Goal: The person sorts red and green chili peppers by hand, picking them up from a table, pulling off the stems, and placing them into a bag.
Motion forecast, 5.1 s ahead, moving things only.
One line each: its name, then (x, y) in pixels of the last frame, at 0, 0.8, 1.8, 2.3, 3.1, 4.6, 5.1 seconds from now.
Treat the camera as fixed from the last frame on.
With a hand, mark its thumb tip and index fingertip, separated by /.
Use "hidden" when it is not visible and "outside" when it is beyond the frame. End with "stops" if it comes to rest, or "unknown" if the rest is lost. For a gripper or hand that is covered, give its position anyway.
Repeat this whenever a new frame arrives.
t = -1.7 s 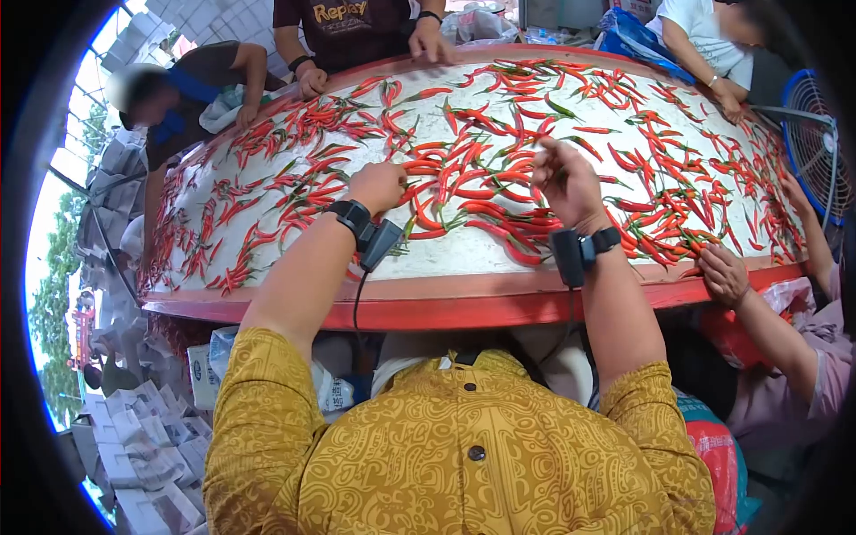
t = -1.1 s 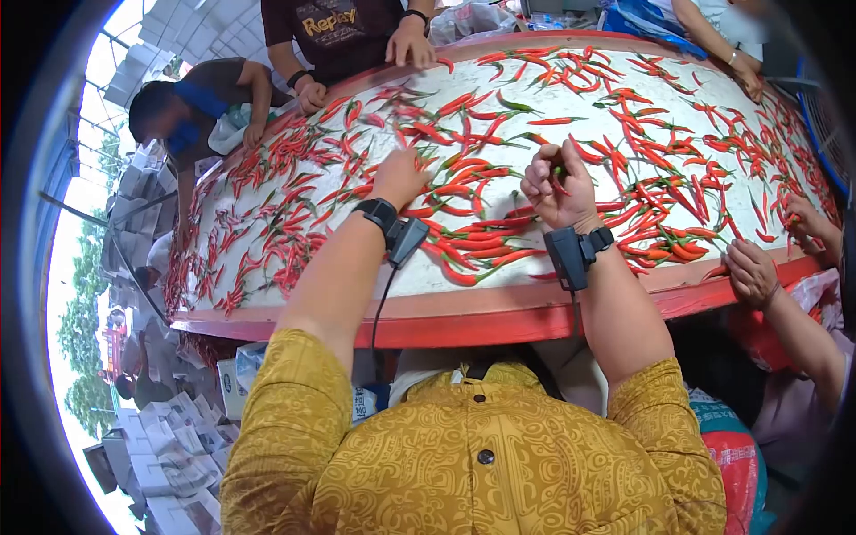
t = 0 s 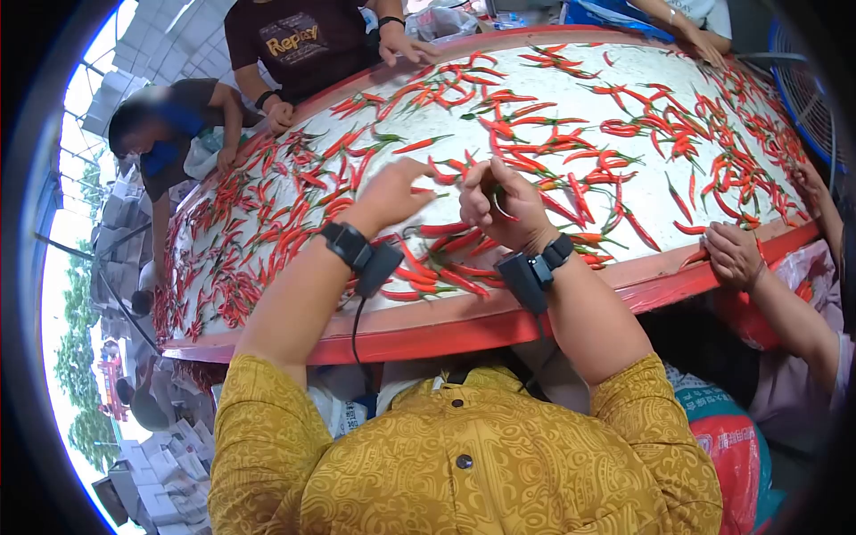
bunch of red and green chili peppers: (496, 197) (683, 175) (715, 179) (731, 175) (759, 173) (799, 170) (807, 173)
left hand: (430, 199)/(432, 177) (539, 185)/(536, 180) (598, 159)/(601, 139) (641, 139)/(634, 129) (652, 192)/(650, 187) (700, 125)/(694, 124) (786, 137)/(780, 132)
right hand: (500, 155)/(476, 181) (693, 148)/(685, 149) (717, 145)/(706, 148) (726, 154)/(715, 151) (759, 147)/(753, 158) (799, 155)/(795, 156) (804, 165)/(799, 161)

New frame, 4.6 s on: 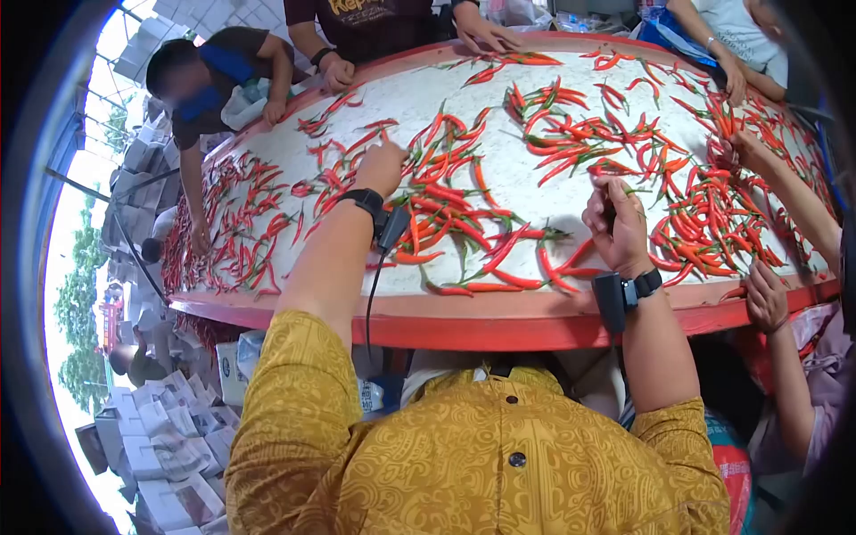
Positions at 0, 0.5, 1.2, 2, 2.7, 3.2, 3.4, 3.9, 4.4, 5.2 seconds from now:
bunch of red and green chili peppers: (609, 210) (643, 217) (709, 223) (770, 225) (802, 229) (806, 229) (815, 231) (826, 232) (832, 232) (841, 234)
left hand: (398, 163)/(399, 162) (495, 151)/(489, 144) (389, 193)/(381, 179) (497, 159)/(491, 145) (736, 226)/(728, 206) (751, 245)/(750, 222) (722, 220)/(720, 198) (733, 218)/(725, 202) (725, 265)/(720, 243) (790, 198)/(787, 181)
right hand: (617, 180)/(601, 183) (628, 199)/(612, 192) (710, 199)/(701, 196) (774, 201)/(769, 203) (809, 203)/(805, 216) (810, 211)/(804, 205) (818, 212)/(815, 208) (830, 216)/(829, 216) (834, 217)/(833, 219) (843, 219)/(843, 219)

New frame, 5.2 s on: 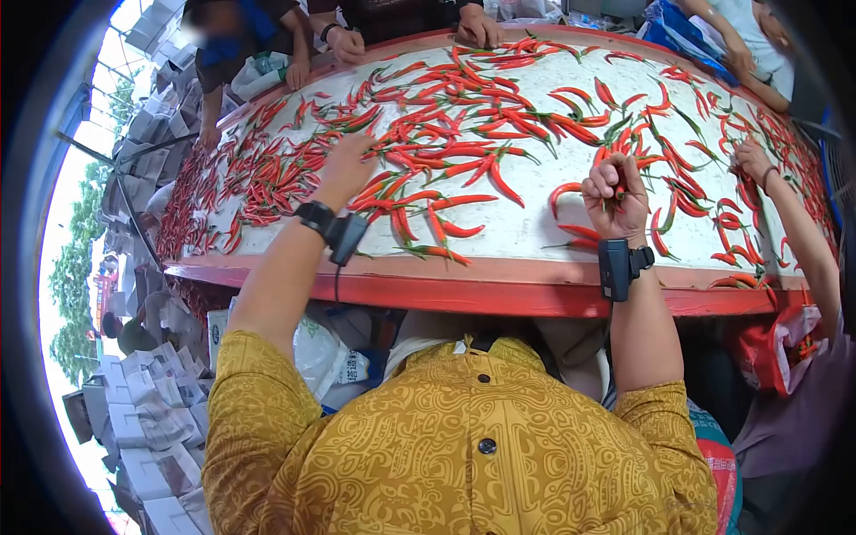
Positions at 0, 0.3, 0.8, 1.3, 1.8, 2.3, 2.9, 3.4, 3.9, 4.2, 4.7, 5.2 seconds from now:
bunch of red and green chili peppers: (617, 193) (658, 197) (691, 200) (716, 210) (743, 206) (777, 219) (793, 232) (804, 233) (815, 238) (816, 240) (828, 242) (829, 246)
left hand: (377, 161)/(375, 141) (476, 184)/(470, 170) (432, 136)/(433, 130) (672, 193)/(659, 150) (681, 218)/(673, 200) (676, 206)/(675, 184) (685, 168)/(673, 149) (664, 120)/(659, 104) (767, 163)/(766, 152) (816, 240)/(812, 236) (751, 193)/(749, 190) (829, 239)/(825, 232)
right hand: (634, 159)/(619, 156) (673, 168)/(663, 168) (702, 173)/(692, 178) (715, 200)/(691, 186) (753, 190)/(745, 194) (781, 202)/(781, 201) (799, 208)/(794, 216) (808, 216)/(803, 224) (814, 225)/(810, 229) (814, 244)/(810, 239) (827, 237)/(823, 242) (830, 242)/(823, 236)

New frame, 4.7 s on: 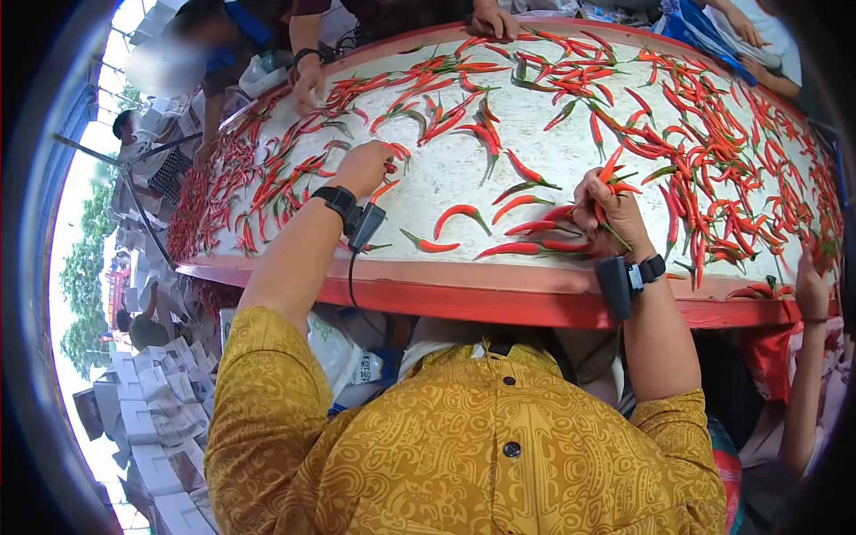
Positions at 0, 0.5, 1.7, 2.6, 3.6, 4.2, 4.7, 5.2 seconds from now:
bunch of red and green chili peppers: (609, 191) (649, 203) (759, 224) (804, 236) (827, 245) (838, 251) (836, 245) (842, 258)
left hand: (387, 165)/(389, 162) (639, 187)/(629, 173) (744, 231)/(741, 218) (714, 151)/(702, 147) (744, 213)/(745, 196) (773, 256)/(770, 251) (838, 260)/(837, 252) (684, 255)/(668, 269)
right hand: (592, 180)/(586, 195) (643, 192)/(623, 184) (762, 205)/(751, 201) (810, 216)/(806, 223) (832, 227)/(829, 233) (841, 235)/(839, 239) (835, 240)/(832, 237) (844, 246)/(842, 247)

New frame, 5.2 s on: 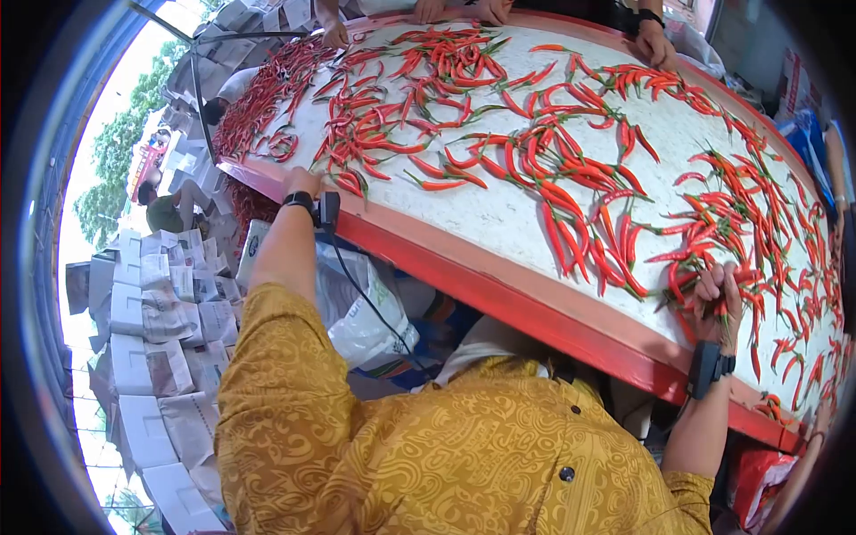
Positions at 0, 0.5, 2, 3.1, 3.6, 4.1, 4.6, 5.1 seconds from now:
bunch of red and green chili peppers: (717, 297) (765, 308) hidden hidden hidden hidden hidden hidden
left hand: (322, 169)/(306, 175) (334, 169)/(336, 174) (746, 385)/(755, 374) (799, 328)/(806, 315) (803, 387)/(812, 371) (818, 398)/(825, 388) (825, 374)/(830, 366) unknown
right hand: (730, 274)/(727, 277) (762, 307)/(759, 291) (829, 360)/(826, 354) unknown

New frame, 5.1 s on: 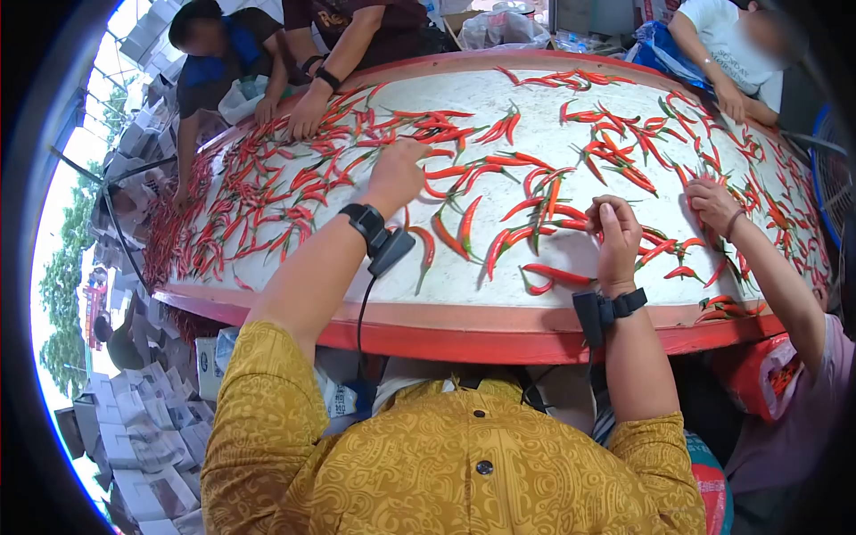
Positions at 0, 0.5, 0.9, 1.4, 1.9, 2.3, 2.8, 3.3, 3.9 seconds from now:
small bunch of red and green chili peppers: hidden hidden hidden hidden (742, 255) (759, 250) (772, 268) (790, 249) (803, 253)
left hand: (415, 164)/(429, 147) (448, 162)/(447, 156) (407, 127)/(404, 123) (572, 155)/(568, 149) (651, 218)/(641, 202) (452, 192)/(445, 183) (718, 213)/(713, 206) (756, 282)/(762, 268) (719, 179)/(710, 176)
right hand: (605, 205)/(594, 203) (652, 217)/(642, 213) (680, 220)/(669, 220) (693, 240)/(682, 226) (748, 243)/(742, 230) (767, 237)/(762, 231) (774, 253)/(762, 252) (796, 230)/(795, 231) (807, 236)/(801, 236)

